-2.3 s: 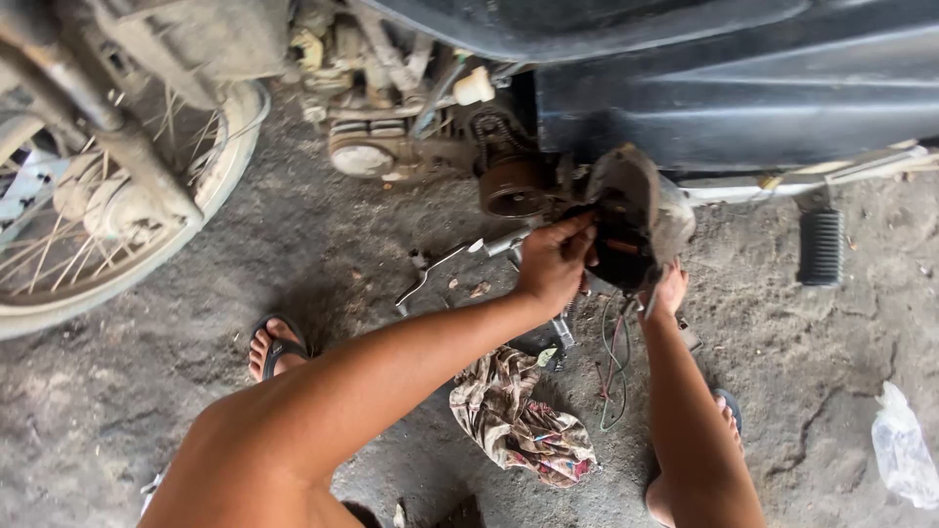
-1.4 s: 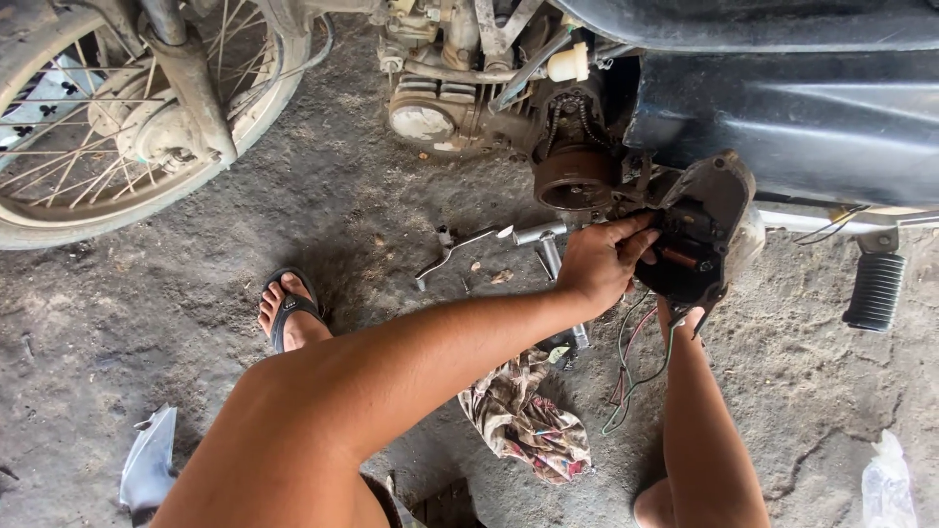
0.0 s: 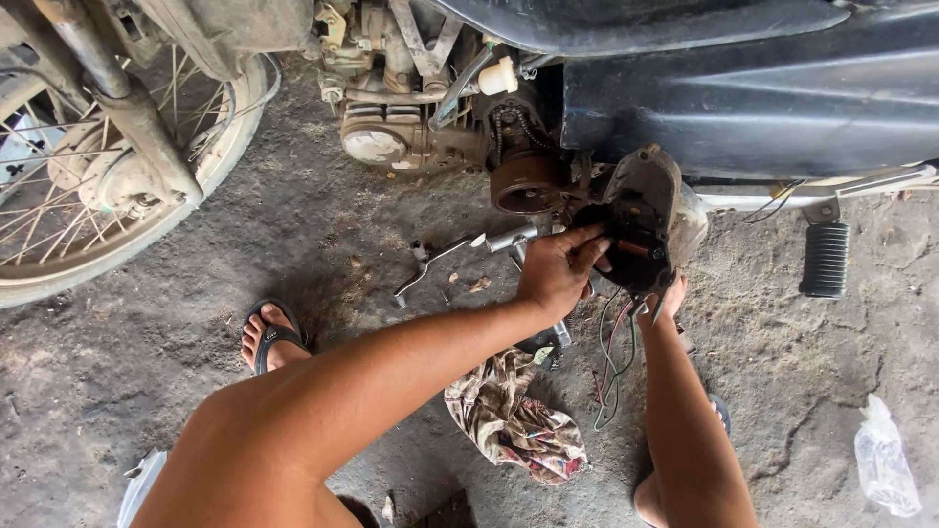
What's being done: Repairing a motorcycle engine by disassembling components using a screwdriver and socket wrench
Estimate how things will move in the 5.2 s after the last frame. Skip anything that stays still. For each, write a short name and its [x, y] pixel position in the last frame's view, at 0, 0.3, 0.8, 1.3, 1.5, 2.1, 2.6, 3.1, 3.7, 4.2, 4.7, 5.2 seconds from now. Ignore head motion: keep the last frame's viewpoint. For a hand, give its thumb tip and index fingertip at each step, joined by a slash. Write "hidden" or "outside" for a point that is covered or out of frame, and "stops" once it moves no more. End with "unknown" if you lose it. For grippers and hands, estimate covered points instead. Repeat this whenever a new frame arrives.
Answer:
metal engine stator cover with wires: [643, 223] [634, 221] [642, 219] [640, 219] [640, 220] [640, 225] [624, 220] [637, 224] [715, 241] [712, 281] [712, 281] [695, 287]
left hand: [602, 246]/[602, 230] [601, 239]/[601, 225] [606, 234]/[607, 219] [603, 235]/[608, 219] [602, 238]/[608, 221] [604, 250]/[609, 233] [595, 237]/[600, 222] [596, 238]/[600, 226] [599, 255]/[601, 244] [439, 392]/[427, 378] [592, 253]/[579, 236] [717, 220]/[726, 166]
right hand: [646, 280]/[655, 273] [653, 276]/[649, 276] [654, 274]/[648, 273] [655, 274]/[650, 274] [655, 275]/[651, 274] [656, 279]/[657, 272] [647, 282]/[653, 270] [640, 287]/[653, 273] [633, 272]/[632, 274] [649, 269]/[656, 263] [764, 307]/[737, 310] [639, 293]/[655, 321]

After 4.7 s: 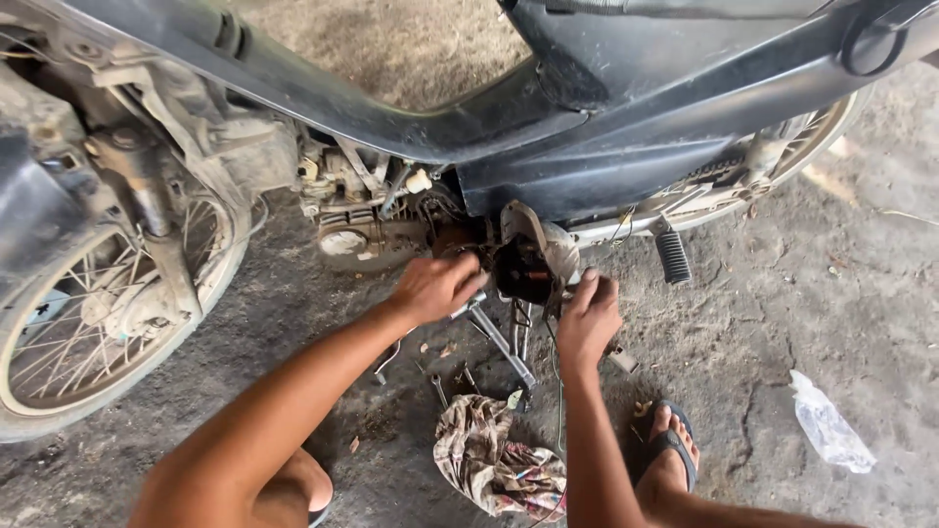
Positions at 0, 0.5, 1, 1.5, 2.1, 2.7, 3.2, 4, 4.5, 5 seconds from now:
metal engine stator cover with wires: [533, 257] [520, 260] [514, 264] [516, 267] [504, 268] [491, 263] [495, 263] [495, 263] [495, 263] [487, 259]
red-handled screwdriver: hidden hidden hidden hidden hidden hidden [672, 472] [779, 435] [485, 371] [406, 358]
left hand: [480, 280]/[470, 272] [530, 226]/[526, 196] [526, 221]/[519, 201] [529, 220]/[518, 202] [481, 248]/[464, 222] [416, 481]/[423, 460] [407, 449]/[409, 436] [470, 445]/[481, 425] [504, 401]/[505, 351] [401, 384]/[397, 391]
right hand: [592, 273]/[588, 285] [530, 301]/[550, 319] [453, 371]/[473, 374] [473, 424]/[489, 408] [513, 286]/[520, 236] [503, 309]/[515, 224] [698, 394]/[700, 393] [740, 431]/[745, 426] [517, 376]/[507, 362] [514, 277]/[504, 223]

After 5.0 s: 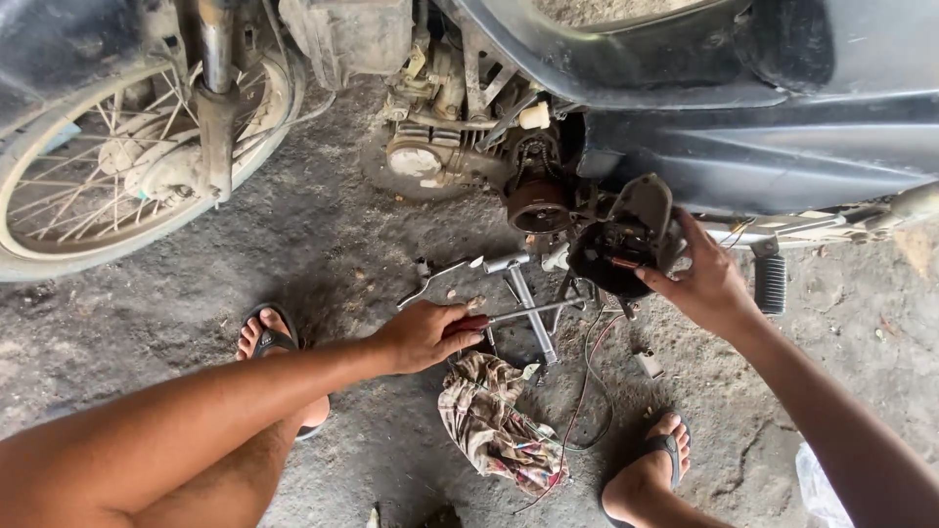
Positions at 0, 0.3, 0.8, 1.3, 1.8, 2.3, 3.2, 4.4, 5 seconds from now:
red-handled screwdriver: [502, 317] [546, 318] [580, 294] [556, 320] [565, 389] [575, 383] [651, 372] [539, 298] [574, 302]
left hand: [478, 337]/[464, 339] [513, 331]/[525, 303] [550, 313]/[559, 279] [524, 325]/[526, 298] [547, 386]/[538, 354] [537, 373]/[514, 359] [563, 373]/[569, 355] [502, 330]/[516, 303] [534, 332]/[549, 291]
right hand: [646, 273]/[665, 208] [663, 288]/[673, 215] [655, 292]/[671, 222] [668, 305]/[703, 272] [571, 402]/[557, 391] [598, 390]/[597, 399] [720, 372]/[698, 355] [649, 292]/[683, 216] [655, 296]/[676, 222]

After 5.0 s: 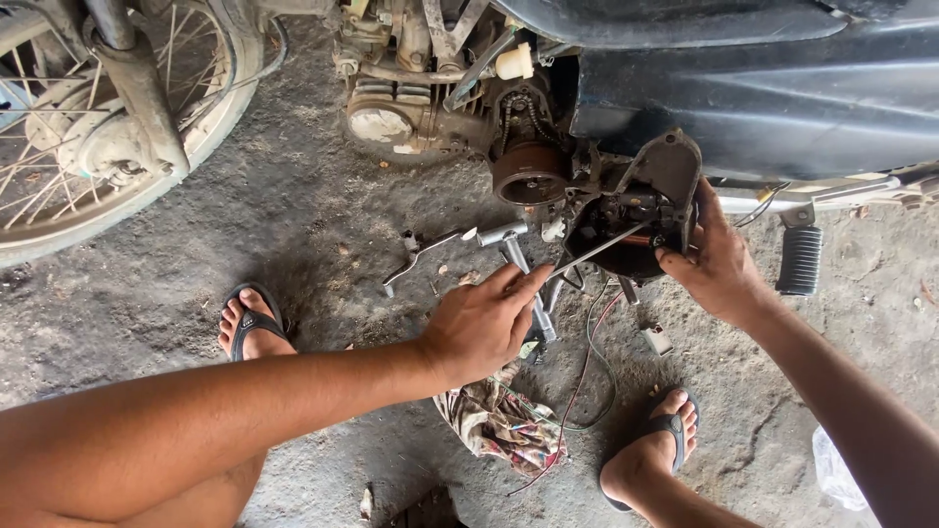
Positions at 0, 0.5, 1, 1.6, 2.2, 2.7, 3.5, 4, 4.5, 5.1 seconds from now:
red-handled screwdriver: [568, 265] [571, 260] [571, 263] [597, 266] [605, 269] [598, 269] [612, 268] [613, 274] [595, 278] [587, 290]
left hand: [528, 299]/[545, 255] [528, 296]/[555, 259] [532, 297]/[553, 258] [572, 301]/[585, 259] [582, 301]/[588, 270] [575, 299]/[581, 269] [585, 315]/[598, 268] [594, 315]/[607, 271] [583, 298]/[583, 281] [580, 295]/[584, 325]
right hand: [667, 259]/[692, 174] [660, 262]/[691, 177] [661, 263]/[694, 180] [661, 259]/[693, 175] [655, 255]/[689, 176] [645, 245]/[683, 179] [640, 231]/[694, 182] [659, 233]/[686, 184] [658, 241]/[682, 182] [688, 265]/[684, 269]

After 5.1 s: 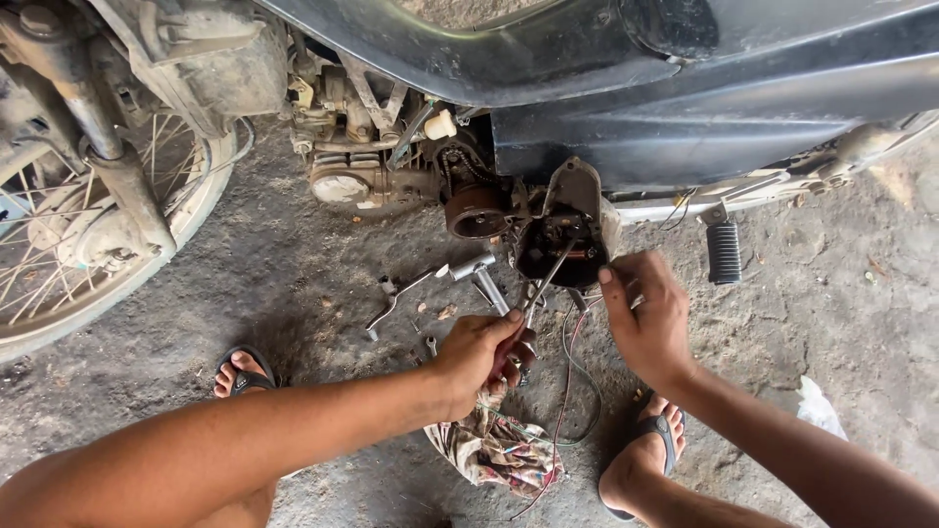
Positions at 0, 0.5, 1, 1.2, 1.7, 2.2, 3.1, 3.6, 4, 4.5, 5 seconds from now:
red-handled screwdriver: [528, 308] [538, 326] [546, 330] [541, 324] [540, 325] [540, 319] [545, 328] [536, 317] [537, 337] stops
left hand: [521, 313]/[533, 340] [539, 307]/[553, 351] [561, 323]/[560, 360] [559, 327]/[558, 353] [564, 333]/[554, 359] [567, 356]/[548, 371] [569, 361]/[545, 370] [562, 354]/[545, 367] [558, 376]/[543, 389] [560, 370]/[546, 384] [554, 365]/[539, 381]
right hand: [610, 272]/[610, 276] [555, 285]/[550, 293] [563, 281]/[564, 293] [550, 269]/[548, 286] [551, 279]/[552, 292] [559, 278]/[561, 290] [557, 287]/[557, 294] [562, 272]/[555, 284] [552, 307]/[545, 314] [554, 299]/[545, 304] [552, 298]/[539, 301]

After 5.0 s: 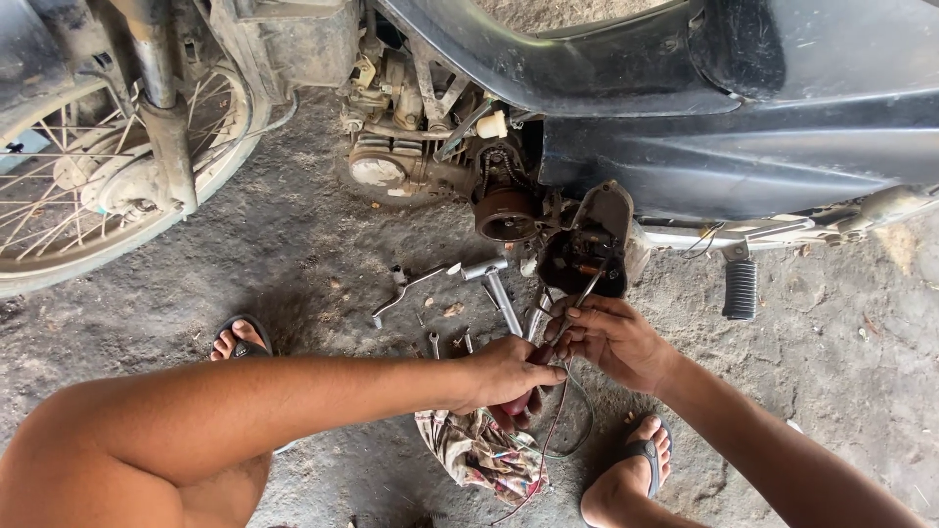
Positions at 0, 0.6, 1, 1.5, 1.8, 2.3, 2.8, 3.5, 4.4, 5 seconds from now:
left hand: [565, 376]/[544, 390] [566, 372]/[543, 382] [569, 342]/[545, 358] [569, 339]/[555, 365] [575, 340]/[559, 361] [573, 333]/[558, 355] [581, 350]/[564, 362] [578, 346]/[564, 357] [572, 328]/[566, 352] [570, 323]/[564, 344]
right hand: [573, 311]/[558, 311] [573, 304]/[559, 302] [571, 293]/[570, 304] [585, 283]/[574, 295] [584, 286]/[582, 295] [583, 285]/[577, 289] [587, 280]/[586, 292] [589, 287]/[590, 297] [585, 291]/[581, 296] [582, 290]/[575, 290]

